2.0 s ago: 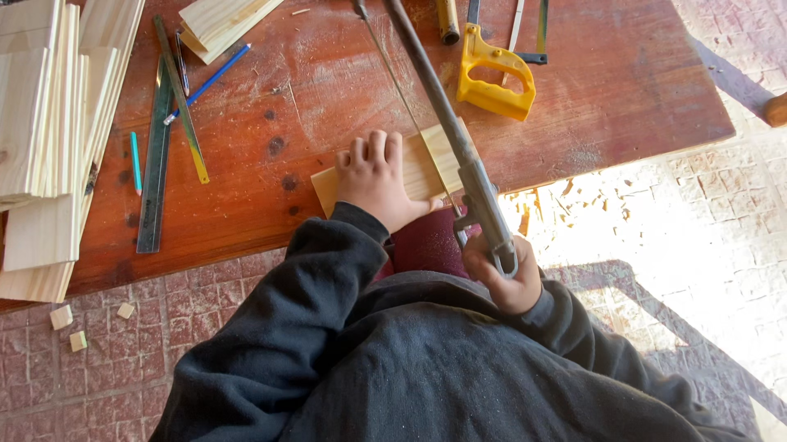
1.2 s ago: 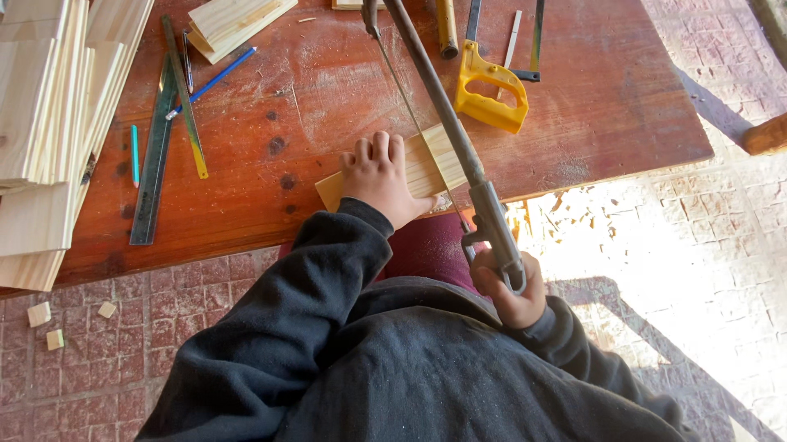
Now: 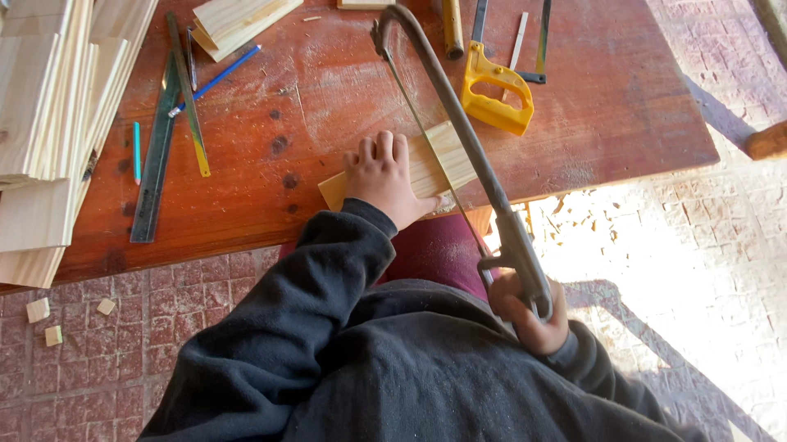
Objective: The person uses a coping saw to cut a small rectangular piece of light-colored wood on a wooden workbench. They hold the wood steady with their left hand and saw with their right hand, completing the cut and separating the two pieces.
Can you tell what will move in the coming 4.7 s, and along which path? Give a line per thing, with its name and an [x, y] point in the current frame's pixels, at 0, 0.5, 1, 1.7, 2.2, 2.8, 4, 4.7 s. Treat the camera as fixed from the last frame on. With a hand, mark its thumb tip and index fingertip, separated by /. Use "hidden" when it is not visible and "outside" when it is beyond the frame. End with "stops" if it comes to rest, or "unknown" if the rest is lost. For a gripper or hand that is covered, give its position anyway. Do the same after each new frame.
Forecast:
gray metal hacksaw: [482, 166] [481, 163] [495, 174] [467, 126] [469, 132] [463, 136] [486, 177] [481, 159]
right hand: [506, 301]/[505, 322] [505, 295]/[504, 311] [520, 301]/[524, 324] [483, 249]/[486, 271] [488, 257]/[486, 277] [481, 265]/[483, 283] [497, 293]/[494, 307] [494, 284]/[493, 297]

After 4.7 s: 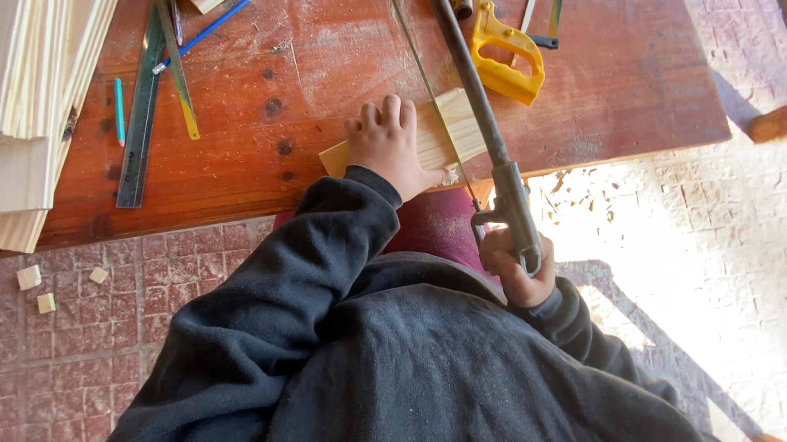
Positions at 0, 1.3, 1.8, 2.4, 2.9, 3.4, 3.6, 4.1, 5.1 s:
gray metal hacksaw: [488, 126] [487, 114] [478, 96] [482, 162] [494, 135] [465, 65] [468, 65] [473, 61] [451, 98]
small light wooden board: [422, 135] [423, 135] [417, 126] [415, 125] [413, 121] [416, 126] [417, 128] [411, 130] [410, 133]
left hand: [433, 177]/[404, 108] [434, 174]/[404, 108] [434, 161]/[397, 102] [430, 165]/[395, 100] [425, 161]/[392, 96] [434, 170]/[397, 102] [442, 171]/[402, 102] [432, 173]/[396, 103] [426, 178]/[394, 102]
right hand: [496, 258]/[494, 271] [490, 240]/[488, 254] [485, 227]/[486, 244] [494, 290]/[500, 301] [518, 267]/[520, 285] [476, 181]/[478, 202] [474, 192]/[477, 212] [482, 209]/[485, 221] [469, 236]/[476, 249]

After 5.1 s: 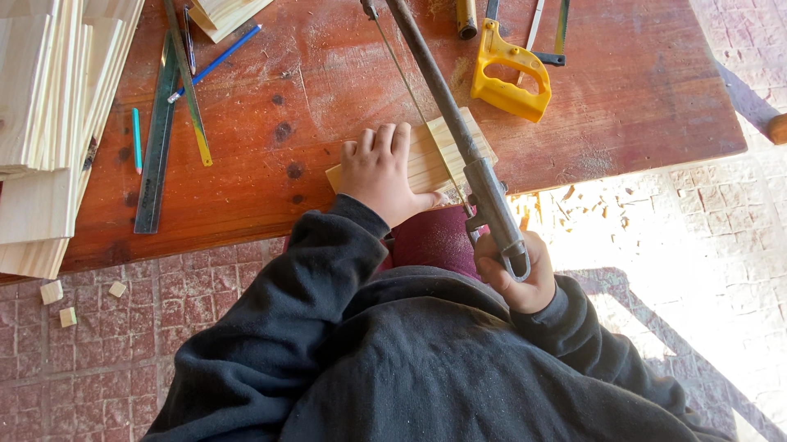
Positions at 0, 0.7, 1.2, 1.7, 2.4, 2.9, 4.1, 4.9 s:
gray metal hacksaw: [457, 126] [478, 143] [456, 117] [469, 137] [478, 160] [469, 117] [482, 164] [469, 115]
left hand: [434, 200]/[402, 128] [438, 205]/[405, 135] [438, 206]/[401, 132] [444, 202]/[403, 139] [445, 201]/[405, 138] [443, 202]/[406, 142] [444, 201]/[403, 134] [451, 203]/[410, 143]
right hand: [478, 262]/[486, 275] [496, 278]/[496, 293] [474, 241]/[475, 256] [489, 277]/[497, 295] [500, 289]/[504, 305] [486, 247]/[485, 267] [501, 292]/[502, 310] [486, 248]/[487, 266]

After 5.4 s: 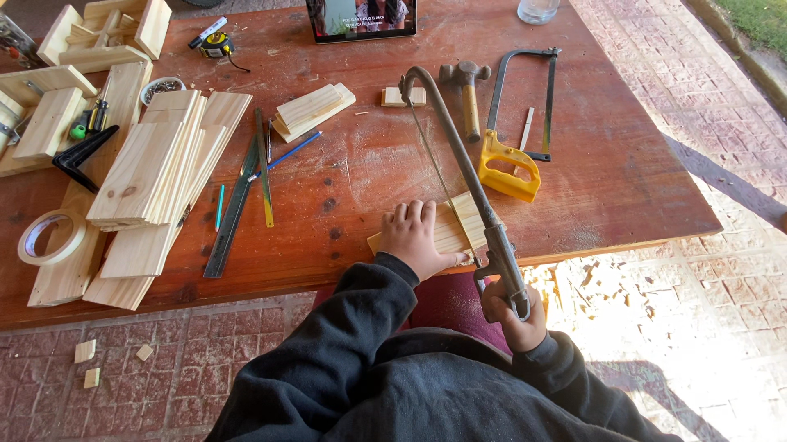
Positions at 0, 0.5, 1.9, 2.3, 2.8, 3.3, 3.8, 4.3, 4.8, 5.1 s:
gray metal hacksaw: [478, 196] [481, 202] [493, 242] [489, 211] [484, 193] [501, 190] [520, 224] [518, 221] [495, 227] [489, 222]
left hand: [462, 263]/[430, 205] [461, 264]/[430, 204] [465, 257]/[426, 205] [460, 262]/[429, 207] [450, 251]/[424, 194] [434, 222]/[426, 188] [424, 226]/[431, 226] [432, 226]/[430, 233] [440, 263]/[415, 213] [450, 259]/[415, 209]
right hand: [491, 301]/[491, 314] [487, 307]/[486, 318] [524, 361]/[536, 381] [512, 326]/[515, 346] [514, 296]/[519, 313] [534, 317]/[539, 330] [585, 370]/[594, 376] [568, 364]/[571, 368] [539, 350]/[545, 355] [529, 342]/[538, 349]

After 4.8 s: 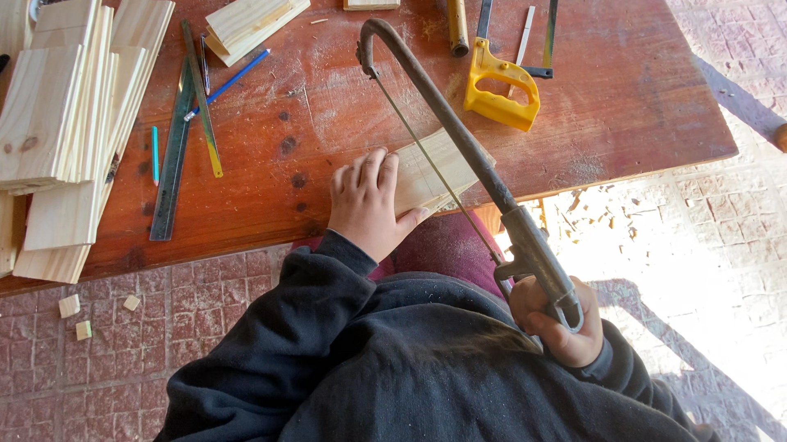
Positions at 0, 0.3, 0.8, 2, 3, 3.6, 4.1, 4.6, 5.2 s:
gray metal hacksaw: [487, 176] [480, 169] [493, 163] [475, 135] [442, 140] [445, 128] [449, 129] [447, 127] [443, 126]
small light wooden board: [416, 176] [413, 176] [413, 170] [382, 160] stops
left hand: [423, 213]/[391, 157] [434, 208]/[392, 151] [426, 213]/[397, 142] [397, 199]/[356, 130] [412, 198]/[372, 134] stops
right hand: [534, 317]/[539, 320] [523, 309]/[533, 315] [539, 314]/[544, 317] [512, 264]/[518, 271] [468, 258]/[474, 257] [460, 247]/[466, 248] [461, 249]/[465, 251] [457, 243]/[465, 249] [454, 239]/[460, 246]

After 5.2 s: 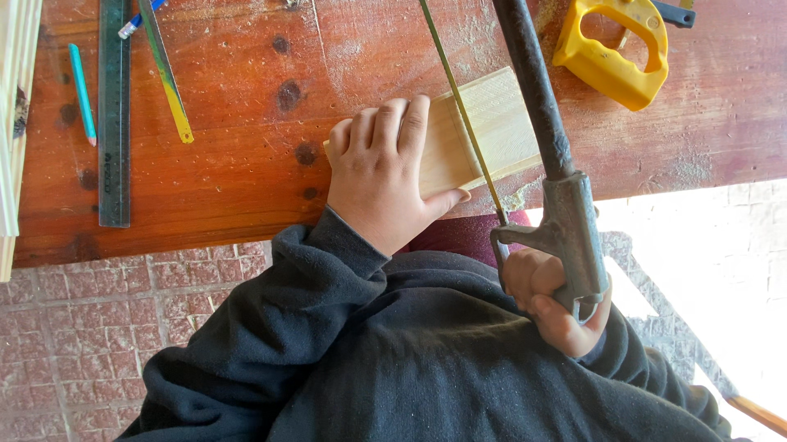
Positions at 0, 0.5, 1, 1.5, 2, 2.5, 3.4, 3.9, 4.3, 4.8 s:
gray metal hacksaw: [545, 117] [541, 98] [535, 89] [533, 88] [536, 91] [533, 95] [549, 102] [561, 119] [575, 117] [556, 120]
right hand: [538, 300]/[541, 303] [531, 266]/[537, 277] [532, 246]/[535, 258] [530, 243]/[533, 250] [526, 248]/[527, 257] [520, 252]/[523, 260] [521, 258]/[527, 263] [540, 284]/[543, 295] [548, 292]/[549, 299] [546, 293]/[548, 297]

